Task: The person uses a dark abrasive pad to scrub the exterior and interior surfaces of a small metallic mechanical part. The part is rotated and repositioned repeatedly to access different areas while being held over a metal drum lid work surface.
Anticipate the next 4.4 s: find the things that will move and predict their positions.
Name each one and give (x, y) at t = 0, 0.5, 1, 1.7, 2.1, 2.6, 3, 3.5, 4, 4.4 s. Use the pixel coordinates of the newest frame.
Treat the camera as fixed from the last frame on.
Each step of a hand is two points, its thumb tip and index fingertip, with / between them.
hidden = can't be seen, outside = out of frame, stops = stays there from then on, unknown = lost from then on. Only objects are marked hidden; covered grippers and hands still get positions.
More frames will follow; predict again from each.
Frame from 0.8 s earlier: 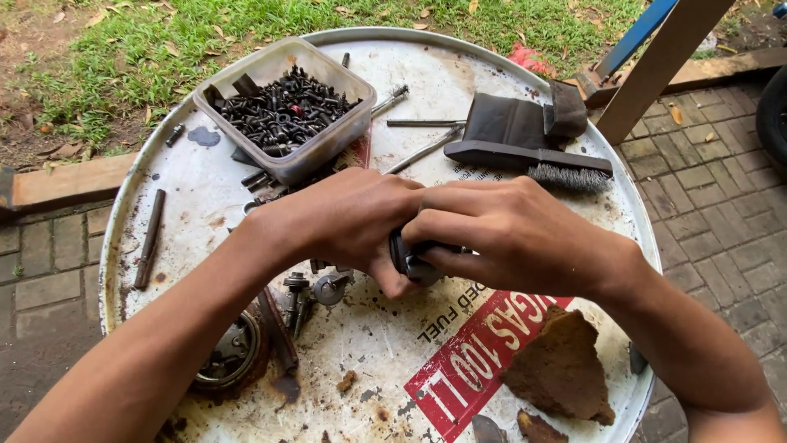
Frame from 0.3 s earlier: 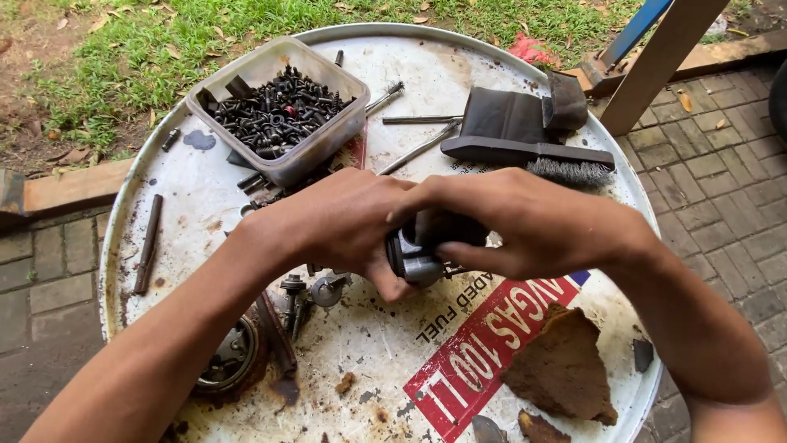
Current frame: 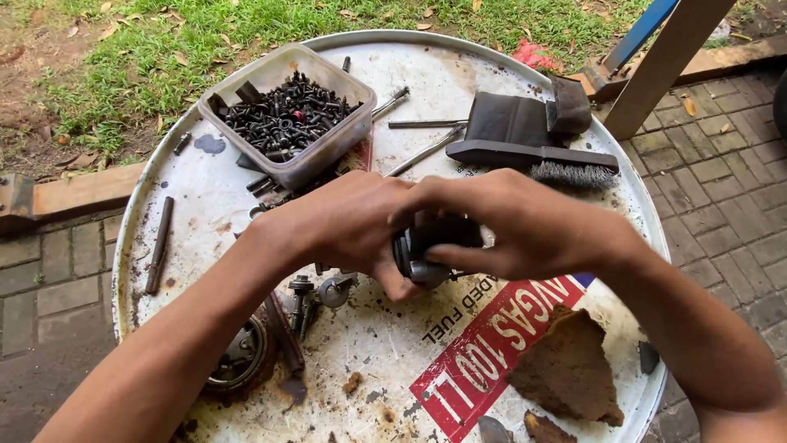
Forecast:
dark abrasive pad: (445, 234) (448, 229) (446, 231) (450, 220) (461, 230) (449, 234) (454, 231) (458, 240) (446, 238) (443, 239)
left hand: (412, 309)/(436, 221) (407, 300)/(423, 235) (417, 296)/(422, 236) (413, 294)/(409, 230) (419, 300)/(443, 222) (418, 299)/(423, 233) (417, 290)/(429, 231) (425, 296)/(429, 242) (418, 298)/(424, 237) (426, 299)/(430, 232)
right hand: (431, 261)/(398, 221) (439, 259)/(404, 221) (438, 257)/(419, 228) (440, 246)/(410, 204) (448, 249)/(442, 225) (441, 263)/(420, 240) (448, 262)/(430, 243) (448, 270)/(430, 253) (434, 270)/(413, 249) (439, 265)/(422, 242)

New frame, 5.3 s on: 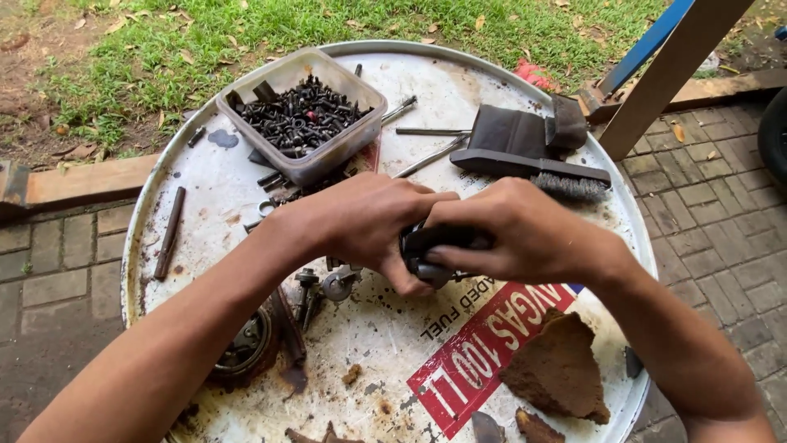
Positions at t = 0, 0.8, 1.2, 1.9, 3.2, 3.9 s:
dark abrasive pad: (445, 237) (452, 241) (461, 240) (508, 202) (455, 232) (465, 239)
right hand: (433, 264)/(421, 247) (443, 266)/(437, 253) (452, 261)/(437, 250) (486, 218)/(479, 204) (449, 264)/(459, 246) (454, 259)/(465, 241)

